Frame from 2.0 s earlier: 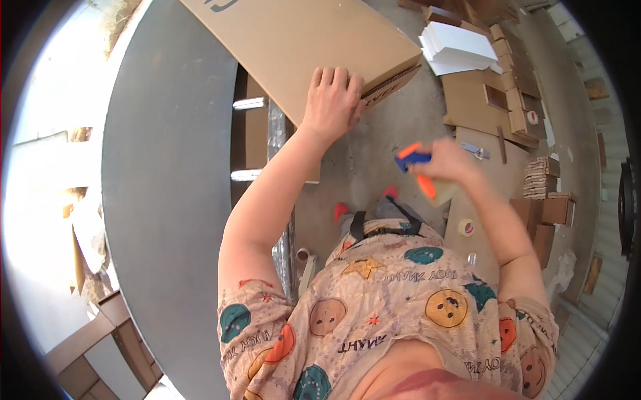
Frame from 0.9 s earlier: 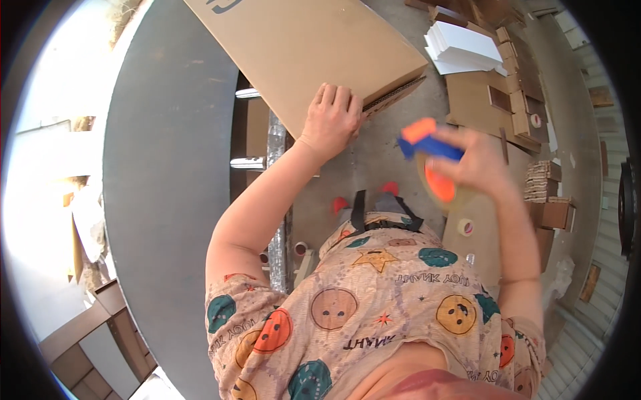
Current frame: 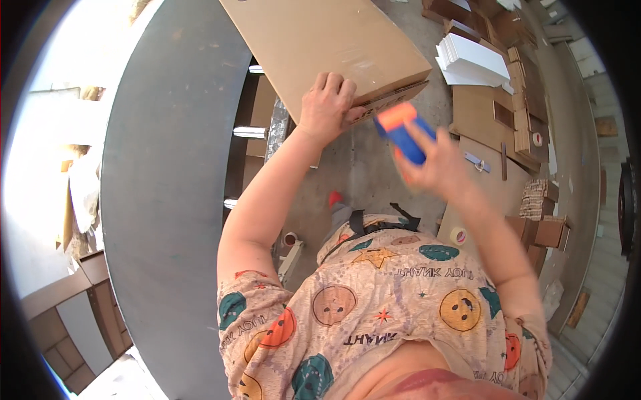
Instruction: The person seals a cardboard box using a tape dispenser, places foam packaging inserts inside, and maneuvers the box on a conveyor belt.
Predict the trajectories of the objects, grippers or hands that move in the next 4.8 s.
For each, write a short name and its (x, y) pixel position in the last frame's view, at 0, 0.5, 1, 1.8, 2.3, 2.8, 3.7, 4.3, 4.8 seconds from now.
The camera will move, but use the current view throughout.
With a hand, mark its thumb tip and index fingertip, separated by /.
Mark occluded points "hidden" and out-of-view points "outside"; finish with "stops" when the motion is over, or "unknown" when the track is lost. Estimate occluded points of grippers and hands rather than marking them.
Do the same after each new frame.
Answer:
blue and orange tape dispenser: (409, 138) (388, 144) (459, 73) (477, 87) (393, 130) (473, 154) (502, 102) (433, 155) (467, 163)
long GARVEE cardboard box: (322, 48) (318, 46) (310, 49) (386, 23) (394, 26) (390, 19) (467, 19) (425, 30) (431, 10)
left hand: (361, 111)/(350, 89) (356, 117)/(341, 56) (270, 113)/(273, 106) (413, 71)/(409, 49) (437, 113)/(446, 62) (469, 78)/(475, 57) (475, 37)/(471, 36) (491, 32)/(486, 26) (490, 74)/(491, 59)
right hand: (402, 160)/(407, 125) (387, 144)/(389, 134) (470, 60)/(455, 63) (494, 92)/(481, 84) (410, 119)/(404, 106) (488, 146)/(476, 134) (503, 95)/(484, 85) (445, 151)/(429, 133) (468, 154)/(458, 141)

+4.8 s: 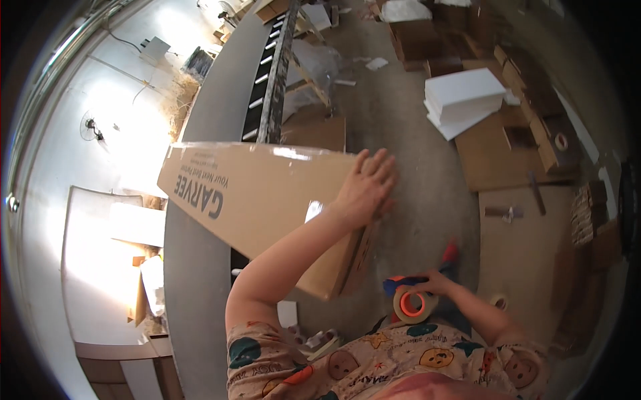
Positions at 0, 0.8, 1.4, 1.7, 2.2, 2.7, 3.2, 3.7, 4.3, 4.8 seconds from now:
blue and orange tape dispenser: (412, 299) (437, 91) (383, 23) (351, 8) outside outside outside outside outside outside
long GARVEE cardboard box: (265, 200) (225, 44) stops
long white foam sheet: hidden (314, 13) (314, 13) (314, 13) (314, 13) (314, 13) (315, 12) outside outside outside
left hand: (390, 204)/(388, 179) (339, 112)/(329, 121) (338, 44)/(335, 50) (329, 16)/(333, 24) outside (329, 13)/(332, 15) (328, 21)/(331, 23) outside outside (272, 11)/(264, 10)
right hand: (409, 291)/(404, 275) (446, 84)/(436, 88) (388, 20)/(382, 24) (355, 5)/(349, 9) outside outside outside outside outside outside

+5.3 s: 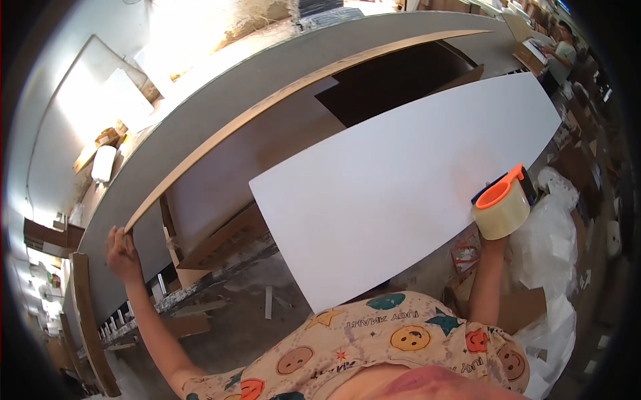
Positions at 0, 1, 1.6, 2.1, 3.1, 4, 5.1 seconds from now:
blue and orange tape dispenser: (503, 204) (333, 107) (404, 161) (435, 246) (461, 83) (443, 62) (443, 62)
long GARVEE cardboard box: (280, 135) (296, 146) stops
long white foam sheet: (401, 190) (240, 172) (228, 204) (353, 107) (404, 83) (391, 79) (247, 140)
left hand: (128, 239)/(123, 226) (194, 212)/(180, 190) (187, 220)/(188, 205) (312, 102)/(312, 92) (345, 118)/(336, 112) (339, 120)/(330, 109) (217, 182)/(195, 182)
right hand: (508, 196)/(502, 178) (321, 123)/(322, 123) (386, 165)/(380, 163) (447, 250)/(454, 254) (464, 80)/(462, 85) (418, 80)/(408, 73) (350, 101)/(335, 94)

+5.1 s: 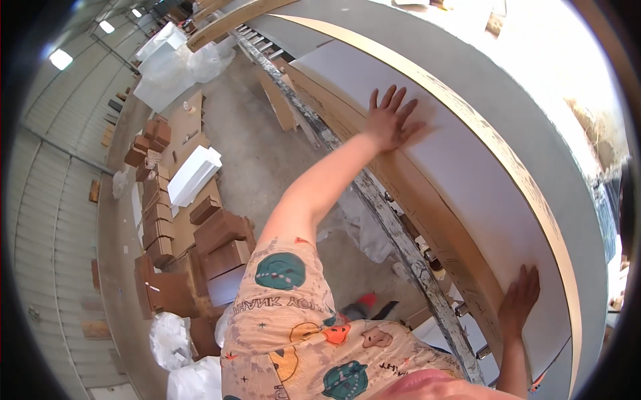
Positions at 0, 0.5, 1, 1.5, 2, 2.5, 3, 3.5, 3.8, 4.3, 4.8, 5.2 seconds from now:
blue and orange tape dispenser: (537, 382) (537, 382) (537, 382) (537, 382) (537, 382) (537, 382) (520, 372) (504, 361) (457, 379) (539, 328) (504, 341) (429, 391)
long GARVEE cardboard box: (451, 175) (499, 242) (501, 278) (510, 279) (509, 269) (521, 290) (457, 207) (469, 214) (485, 221) (457, 188) (454, 191) (462, 203)
long white foam sheet: (471, 175) (512, 250) hidden hidden hidden hidden hidden hidden hidden hidden hidden hidden
left hand: (424, 139)/(419, 112) (484, 303)/(499, 289) (482, 297)/(478, 286) (494, 328)/(520, 313) (494, 322)/(513, 311) (497, 323)/(524, 316) (494, 320)/(517, 305) (489, 313)/(514, 296) (492, 298)/(514, 287) (489, 301)/(512, 292) (491, 295)/(508, 286) (493, 289)/(508, 280)
right hand: (516, 287)/(526, 269) (508, 307)/(516, 294) (504, 341)/(528, 319) (539, 305)/(546, 288) (555, 249)/(562, 241) (534, 388)/(531, 384) (533, 334)/(532, 330) (509, 366)/(507, 355) (457, 390)/(460, 370) (552, 323)/(564, 317) (510, 314)/(512, 323) outside/(446, 378)

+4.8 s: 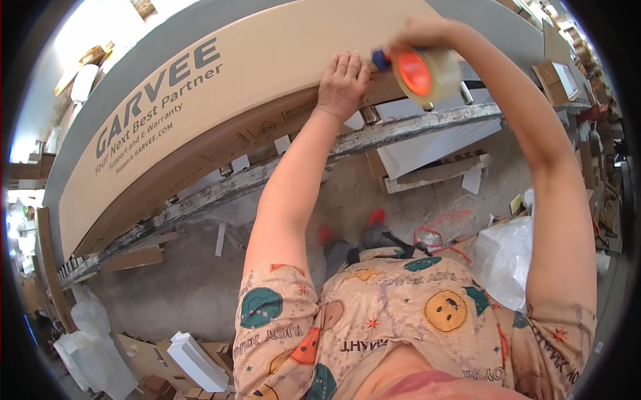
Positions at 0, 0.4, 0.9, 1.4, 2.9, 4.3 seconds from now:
blue and orange tape dispenser: (419, 72) (455, 157) (441, 106) (382, 25) (392, 63) (397, 136)
long GARVEE cardboard box: (245, 100) (258, 94) (276, 72) (241, 94) (244, 92) (255, 88)
left hand: (366, 82)/(361, 62) (360, 78)/(355, 61) (352, 86)/(356, 67) (355, 88)/(358, 70) (351, 87)/(356, 72) (351, 89)/(350, 76)
right hand: (391, 62)/(402, 62) (476, 141)/(446, 140) (466, 108)/(439, 100) (381, 19)/(387, 18) (375, 47)/(381, 48) (391, 146)/(397, 120)

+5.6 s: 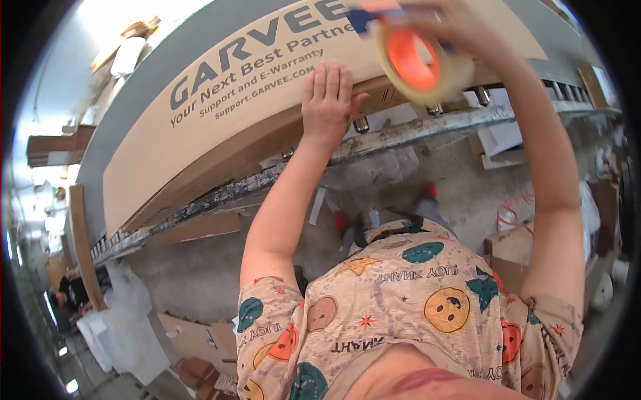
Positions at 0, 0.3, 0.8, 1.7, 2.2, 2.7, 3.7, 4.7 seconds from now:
blue and orange tape dispenser: (413, 52) (401, 95) (408, 128) (289, 30) (232, 52) stops
long GARVEE cardboard box: (280, 85) (262, 91) (273, 80) (188, 128) (151, 161) (144, 161) (132, 173) (142, 166)
left hand: (370, 93)/(353, 67) (364, 97)/(356, 75) (383, 83)/(378, 55) (200, 170)/(170, 166) (185, 171)/(167, 163) (145, 191)/(128, 195) (144, 202)/(131, 196) (145, 201)/(129, 192)
right hand: (413, 21)/(421, 25) (375, 71)/(399, 64) (387, 108)/(389, 98) (286, 9)/outside (207, 130)/(175, 121) (211, 115)/(190, 108) (180, 161)/(152, 156) (139, 108)/(144, 96)

